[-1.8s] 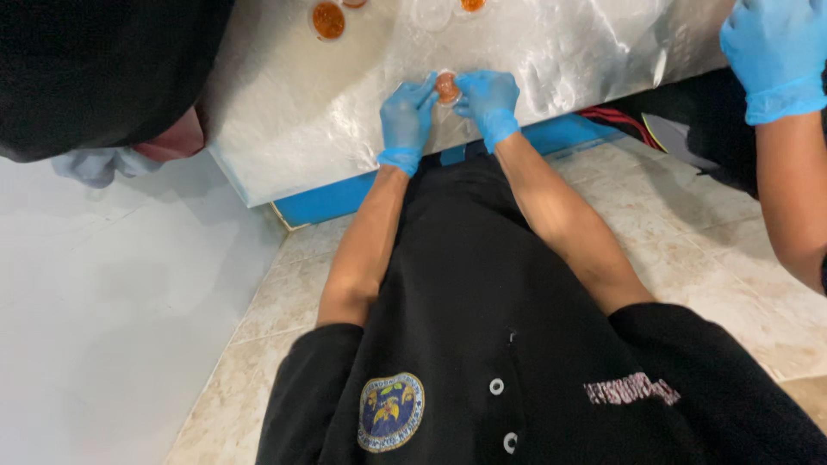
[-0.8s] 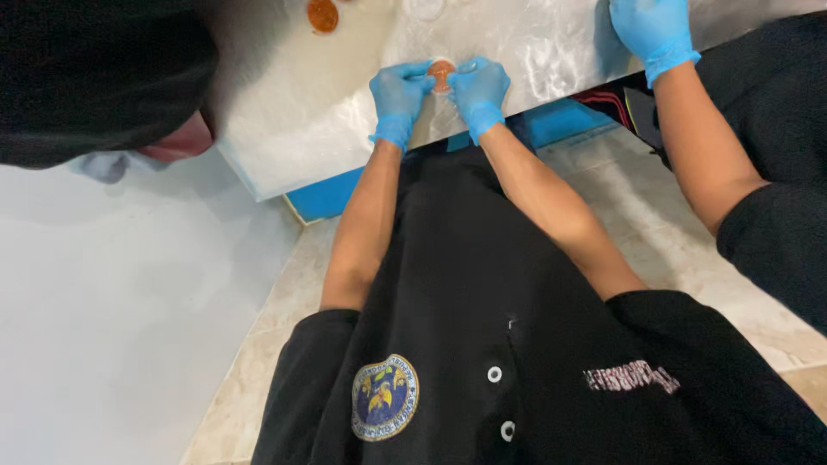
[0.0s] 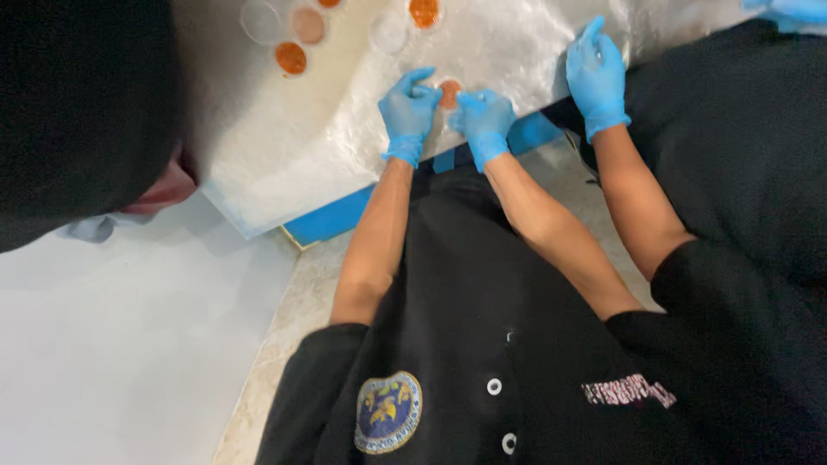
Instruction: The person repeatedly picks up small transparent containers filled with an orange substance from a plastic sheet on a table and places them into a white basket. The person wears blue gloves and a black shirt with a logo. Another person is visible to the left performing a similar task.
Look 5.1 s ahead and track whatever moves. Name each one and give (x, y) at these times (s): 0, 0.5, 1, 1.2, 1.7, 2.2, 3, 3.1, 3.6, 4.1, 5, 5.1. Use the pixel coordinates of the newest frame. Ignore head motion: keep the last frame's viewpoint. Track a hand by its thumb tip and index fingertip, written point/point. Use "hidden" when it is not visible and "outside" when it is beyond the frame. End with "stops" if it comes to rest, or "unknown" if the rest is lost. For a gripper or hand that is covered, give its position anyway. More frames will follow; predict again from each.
small clear cup of orange sauce: (448, 94) (581, 17) (581, 17) (581, 17) hidden hidden hidden hidden hidden hidden hidden hidden
small clear cup of orange sauce: (424, 12) (424, 12) (399, 91) (409, 99) (407, 107) (405, 109) (407, 115) (410, 113) (412, 114) (422, 96) outside outside
small clear cup of orange sauce: (291, 58) (291, 58) (291, 58) (291, 58) (291, 58) (291, 58) (291, 58) (291, 58) (291, 58) (291, 58) (343, 106) (362, 116)
clear round plastic lid: (389, 34) (384, 79) (380, 119) (386, 126) (393, 114) (405, 107) (407, 114) (410, 111) (412, 113) (422, 95) outside outside
clear round plastic lid: hidden hidden hidden hidden hidden hidden hidden hidden hidden hidden (377, 76) (398, 92)
left hand: (442, 81)/(435, 56) (418, 39)/outside (399, 123)/(379, 65) (398, 126)/(383, 82) (397, 114)/(391, 94) (401, 108)/(388, 95) (403, 103)/(401, 98) (406, 98)/(406, 94) (403, 113)/(398, 102) (414, 92)/(395, 71) (370, 100)/(333, 74) (388, 114)/(350, 86)
right hand: (451, 80)/(455, 93) (518, 6)/outside (394, 89)/(388, 55) (407, 94)/(393, 74) (411, 105)/(392, 83) (406, 100)/(409, 89) (394, 123)/(416, 105) (395, 114)/(413, 94) (408, 113)/(420, 97) (427, 80)/(430, 77) (396, 94)/(399, 59) (410, 97)/(398, 59)

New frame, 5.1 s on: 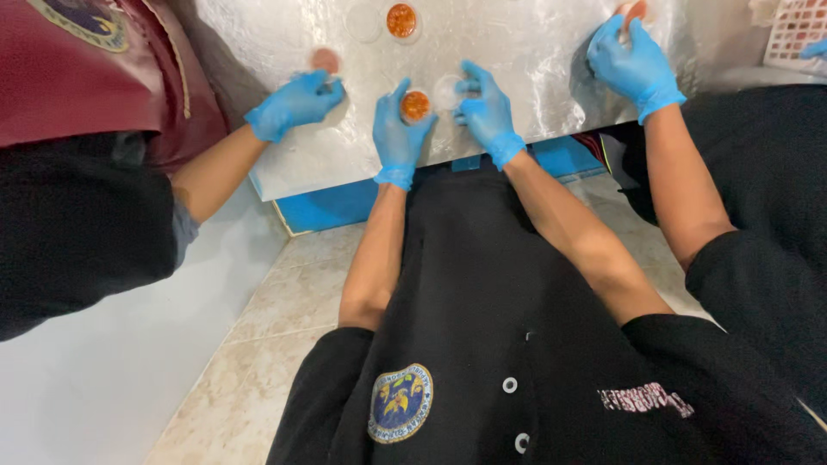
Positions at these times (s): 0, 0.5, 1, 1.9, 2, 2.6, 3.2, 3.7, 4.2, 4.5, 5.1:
small clear cup of orange sauce: (415, 106) (466, 110) (463, 119) (463, 118) (463, 118) (462, 123) (472, 111) (640, 38) hidden hidden hidden
small lidded cup of orange sauce: (324, 61) (324, 61) (324, 61) (324, 61) (324, 61) (324, 61) (324, 61) (440, 64) (467, 117) (554, 78) (670, 39)
small clear cup of orange sauce: (402, 21) (402, 21) (402, 21) (402, 21) (402, 21) (402, 21) (402, 21) (402, 21) (402, 21) (402, 21) (445, 106)
clear round plastic lid: (450, 93) (466, 109) (462, 119) (462, 116) (463, 116) (461, 121) (472, 109) (640, 36) hidden hidden hidden
clear round plastic lid: (366, 25) (366, 25) (366, 25) (366, 25) (366, 25) (366, 25) (366, 25) (387, 60) (407, 93) (399, 103) (433, 102)
left hand: (434, 112)/(406, 76) (472, 129)/(470, 75) (452, 115)/(446, 103) (455, 99)/(449, 100) (456, 100)/(450, 101) (452, 127)/(457, 97) (476, 121)/(475, 88) (388, 70)/(385, 63) (398, 89)/(397, 81) (393, 87)/(393, 82) (424, 95)/(417, 80)
right hand: (460, 99)/(456, 62) (461, 111)/(477, 83) (467, 105)/(468, 106) (457, 111)/(465, 110) (460, 115)/(462, 107) (456, 126)/(459, 111) (459, 107)/(477, 108) (411, 95)/(433, 24) (451, 125)/(457, 82) (533, 75)/(565, 29) (416, 109)/(416, 62)

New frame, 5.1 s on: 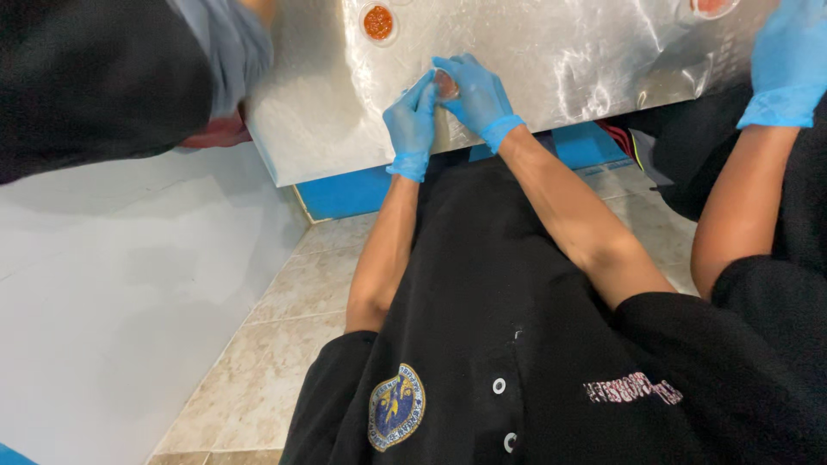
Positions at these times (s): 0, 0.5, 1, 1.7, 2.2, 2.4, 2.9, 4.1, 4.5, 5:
small clear cup of orange sauce: (445, 87) (461, 104) (459, 119) (468, 108) (522, 94) (510, 91) (618, 43) (618, 43) (618, 43) hidden
small clear cup of orange sauce: (377, 22) (377, 22) (377, 22) (377, 22) (377, 22) (377, 22) (377, 22) (435, 103) (446, 111) (449, 111)
small lidded cup of orange sauce: hidden hidden hidden (339, 33) (339, 33) (339, 33) (297, 92) (604, 43) hidden hidden
clear round plastic lid: (442, 85) (458, 103) (458, 118) (466, 107) (522, 94) (511, 90) (620, 41) (620, 41) hidden hidden
left hand: (435, 78)/(429, 62) (451, 107)/(443, 92) (457, 113)/(452, 78) (472, 127)/(471, 76) (509, 92)/(508, 69) (513, 78)/(500, 68) (361, 95)/(312, 59) (449, 115)/(438, 77) (444, 106)/(445, 80) (448, 104)/(455, 79)
right hand: (427, 93)/(426, 43) (458, 83)/(460, 72) (444, 92)/(469, 95) (465, 92)/(468, 95) (527, 77)/(534, 72) (526, 75)/(533, 78) (466, 74)/(483, 41) (435, 108)/(431, 98) (457, 95)/(454, 92) (440, 83)/(459, 98)

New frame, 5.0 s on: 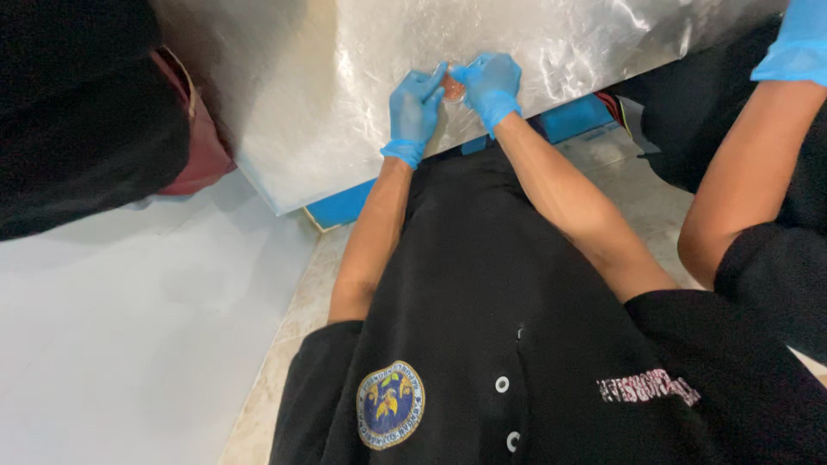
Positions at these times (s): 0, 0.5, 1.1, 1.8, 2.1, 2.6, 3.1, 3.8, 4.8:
small clear cup of orange sauce: (452, 87) (464, 94) (449, 99) (452, 103) (446, 94) (482, 73) outside stops
small clear cup of orange sauce: hidden hidden hidden hidden hidden hidden outside (448, 80) (460, 80)
clear round plastic lid: hidden hidden hidden hidden hidden hidden hidden (467, 37) (460, 78)
left hand: (449, 80)/(453, 51) (471, 71)/(465, 70) (445, 88)/(436, 83) (442, 98)/(437, 85) (439, 85)/(434, 71) (484, 67)/(474, 41) outside (459, 83)/(439, 49) (453, 76)/(454, 53)
right hand: (437, 58)/(459, 71) (445, 95)/(466, 72) (453, 83)/(454, 86) (447, 79)/(458, 85) (433, 74)/(451, 73) (475, 65)/(486, 52) (507, 68)/(516, 66) (470, 42)/(480, 11) (454, 59)/(463, 67)

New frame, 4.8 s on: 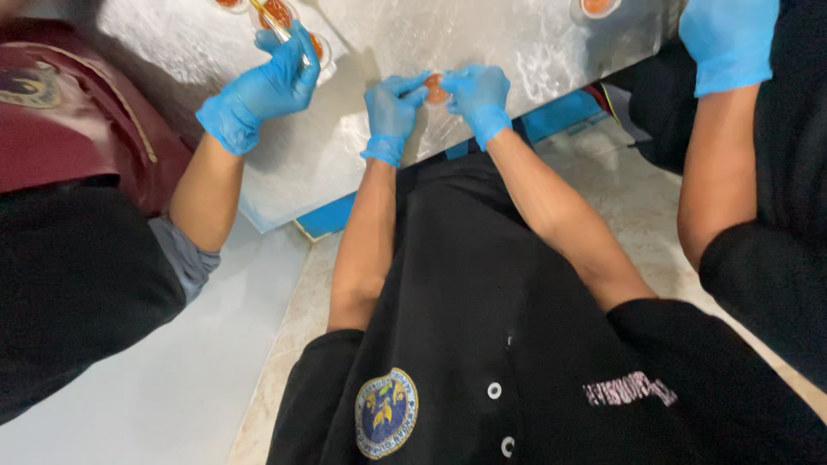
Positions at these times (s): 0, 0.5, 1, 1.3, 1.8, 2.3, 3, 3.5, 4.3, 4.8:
small clear cup of orange sauce: (437, 89) (438, 92) (438, 96) (439, 95) (498, 49) outside outside outside hidden hidden
small clear cup of orange sauce: hidden hidden hidden hidden outside outside (429, 108) (448, 92) stops
clear round plastic lid: (437, 88) (437, 91) (437, 96) (439, 94) (499, 45) outside outside hidden hidden hidden
clear round plastic lid: hidden hidden hidden hidden hidden hidden (459, 73) (449, 91) stops
left hand: (430, 85)/(430, 62) (439, 67)/(431, 53) (431, 89)/(424, 81) (434, 85)/(427, 78) (432, 85)/(421, 82) outside (443, 107)/(417, 76) (457, 98)/(442, 60) (451, 110)/(446, 72) (448, 86)/(444, 70)
right hand: (430, 68)/(440, 76) (432, 75)/(431, 57) (441, 79)/(445, 84) (435, 71)/(445, 81) (417, 71)/(444, 65) (514, 54)/(531, 44) (457, 45)/(458, 26) (443, 86)/(452, 59) (459, 92)/(457, 76) (458, 76)/(456, 75)

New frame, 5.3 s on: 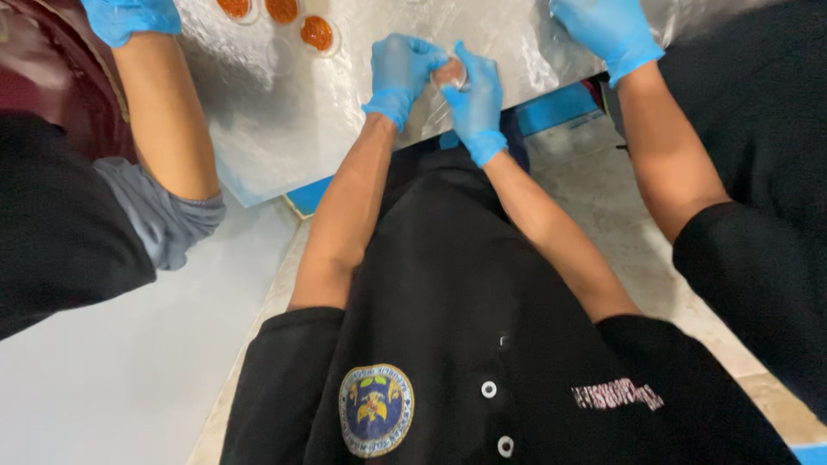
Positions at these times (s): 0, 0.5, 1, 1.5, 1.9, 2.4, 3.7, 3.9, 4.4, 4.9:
small clear cup of orange sauce: (450, 74) (451, 61) outside outside hidden hidden hidden hidden hidden hidden
small clear cup of orange sauce: outside outside outside (405, 72) (412, 78) (421, 75) (419, 72) (429, 75) (432, 81) (449, 14)
clear round plastic lid: (450, 72) (451, 60) outside outside hidden hidden hidden hidden hidden hidden
clear round plastic lid: outside outside outside (400, 36) (403, 85) (418, 77) (416, 72) (426, 75) (431, 80) (449, 12)
left hand: (448, 43)/(439, 42) (450, 35)/(448, 17) outside (397, 93)/(393, 88) (395, 81)/(387, 69) (415, 82)/(406, 65) (433, 83)/(408, 38) (435, 88)/(424, 44) (429, 83)/(440, 40) (445, 26)/(436, 23)
right hand: (440, 66)/(452, 22) (456, 55)/(464, 26) outside (394, 93)/(365, 35) (393, 92)/(383, 40) (429, 70)/(422, 66) (403, 51)/(428, 46) (415, 82)/(435, 67) (435, 75)/(436, 79) (485, 33)/outside

